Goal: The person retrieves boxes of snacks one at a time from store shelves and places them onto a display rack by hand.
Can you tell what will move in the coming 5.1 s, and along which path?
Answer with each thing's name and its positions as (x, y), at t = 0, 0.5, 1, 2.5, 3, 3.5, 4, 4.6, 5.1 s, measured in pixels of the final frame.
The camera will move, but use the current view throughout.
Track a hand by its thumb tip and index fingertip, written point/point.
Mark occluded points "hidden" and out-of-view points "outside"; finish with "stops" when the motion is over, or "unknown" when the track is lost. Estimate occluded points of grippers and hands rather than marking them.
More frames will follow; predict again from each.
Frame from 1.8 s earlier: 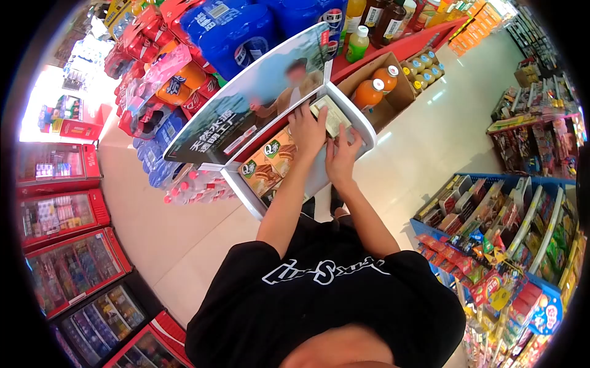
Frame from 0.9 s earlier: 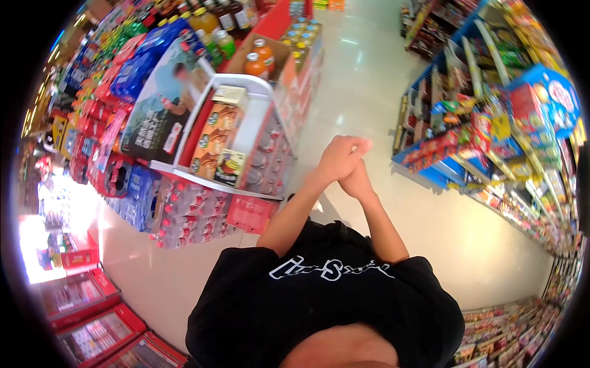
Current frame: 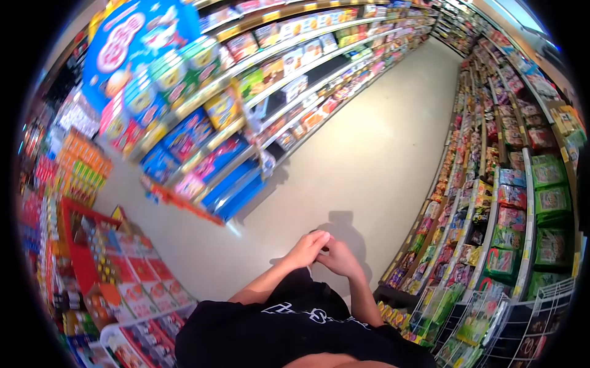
dark green and cream pie box: hidden hidden hidden hidden hidden (381, 7) (401, 26) (401, 53) (374, 118)
left hand: (327, 234)/(331, 242) (395, 141)/(390, 149) (404, 85)/(399, 96) (367, 7)/(361, 6) (361, 7)/(358, 7) (379, 14)/(374, 8) (391, 38)/(393, 38) (391, 80)/(391, 96) (363, 145)/(365, 152)
right hand: (315, 255)/(315, 245) (382, 154)/(380, 153) (402, 92)/(396, 93) (370, 13)/(365, 9) (356, 12)/(352, 11) (380, 11)/(377, 8) (387, 31)/(377, 26) (384, 72)/(368, 75) (356, 135)/(334, 139)

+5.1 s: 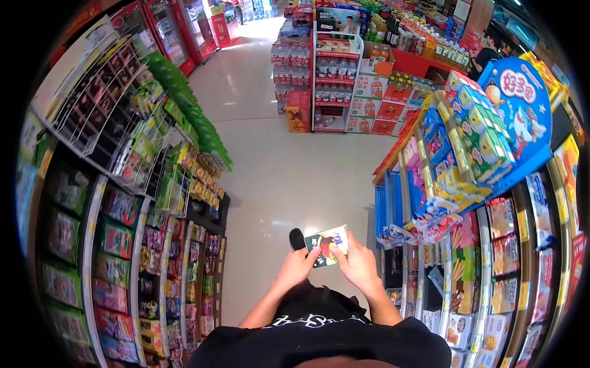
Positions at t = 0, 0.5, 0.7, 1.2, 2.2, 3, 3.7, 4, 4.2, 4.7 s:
dark green and cream pie box: (327, 246) (320, 81) (317, 78) (330, 31) (338, 28) (339, 32) (335, 35) hidden hidden hidden
left hand: (319, 247)/(313, 257) (320, 104)/(317, 110) (319, 100)/(316, 105) (326, 54)/(322, 51) (336, 42)/(334, 41) (333, 44)/(331, 43) (310, 84)/(303, 89) (309, 109)/(300, 118) (319, 129)/(312, 138) (290, 206)/(291, 228)
right hand: (334, 249)/(350, 234) (331, 111)/(348, 105) (326, 102)/(339, 99) (334, 51)/(340, 48) (343, 41)/(346, 43) (340, 46)/(344, 50) (314, 57)/(312, 56) (320, 96)/(308, 103) (328, 121)/(319, 130) (277, 210)/(266, 222)

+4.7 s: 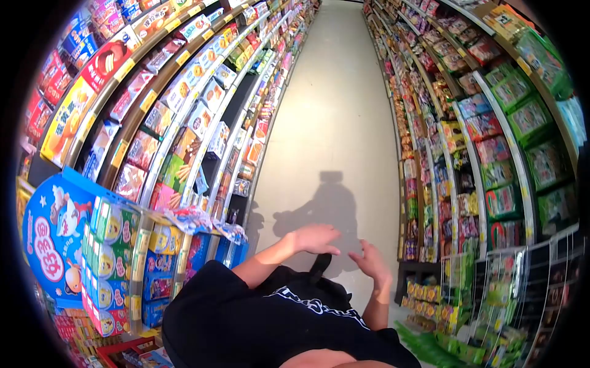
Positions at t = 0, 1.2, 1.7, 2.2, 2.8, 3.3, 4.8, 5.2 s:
red chocolate pie box: hidden (232, 31) (232, 31) (241, 22) (271, 87) (323, 175) outside outside
left hand: (336, 254)/(336, 235) (273, 61)/(260, 59) (240, 29)/(230, 23) (243, 24)/(239, 21) (278, 79)/(266, 93) (329, 173)/(342, 199) outside outside
right hand: (349, 256)/(360, 246) (292, 63)/(291, 61) (242, 28)/(237, 23) (241, 24)/(236, 19) (270, 78)/(252, 79) (316, 169)/(308, 178) outside outside

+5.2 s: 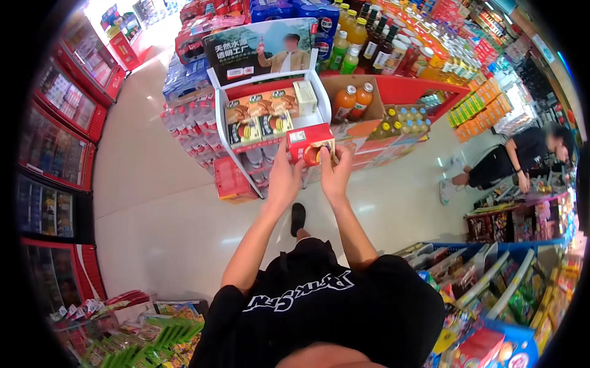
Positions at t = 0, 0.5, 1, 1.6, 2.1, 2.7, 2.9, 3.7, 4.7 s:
red chocolate pie box: (311, 145) (308, 108) (304, 110) (308, 121) (303, 122) (303, 122) hidden hidden hidden
left hand: (305, 164)/(288, 140) (302, 127)/(292, 99) (300, 126)/(293, 101) (268, 154)/(274, 141) (221, 207)/(225, 194) (243, 365)/(262, 357) (255, 367)/(273, 359) outside outside
right hand: (324, 152)/(332, 145) (318, 121)/(325, 113) (319, 118)/(325, 125) (316, 125)/(322, 134) (278, 247)/(301, 244) outside outside outside outside

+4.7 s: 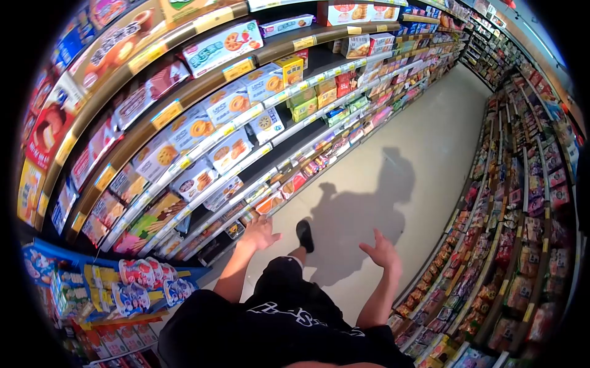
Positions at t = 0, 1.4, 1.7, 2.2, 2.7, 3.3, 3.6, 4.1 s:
red chocolate pie box: (301, 58) hidden (325, 47) (343, 128) (313, 350) outside outside hidden
left hand: (281, 234)/(270, 215) (309, 51)/(305, 52) (327, 56)/(323, 47) (344, 135)/(326, 117) (321, 349)/(303, 367) outside outside unknown
right hand: (361, 245)/(376, 229) (306, 66)/(300, 65) (316, 53)/(309, 55) (337, 128)/(322, 113) (318, 333)/(284, 344) outside outside unknown

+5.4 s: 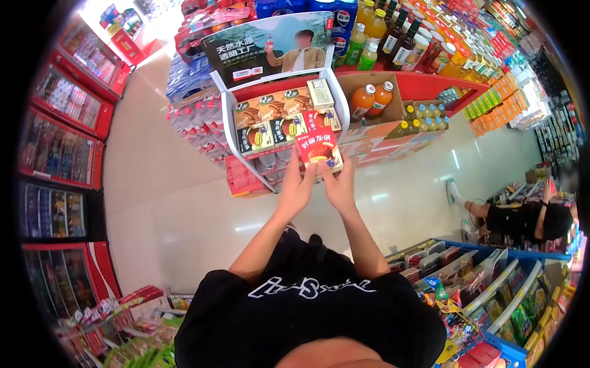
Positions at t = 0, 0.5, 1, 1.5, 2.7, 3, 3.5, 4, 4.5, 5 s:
red chocolate pie box: (319, 151) (293, 85) (298, 90) (297, 90) (297, 121) (297, 121) hidden hidden hidden hidden
left hand: (313, 166)/(295, 144) (287, 95)/(277, 84) (292, 97)/(282, 87) (294, 100)/(286, 91) outside outside outside outside outside outside
right hand: (321, 164)/(333, 154) (293, 95)/(305, 90) (299, 103)/(316, 97) (323, 138)/(350, 137) outside outside outside outside outside outside

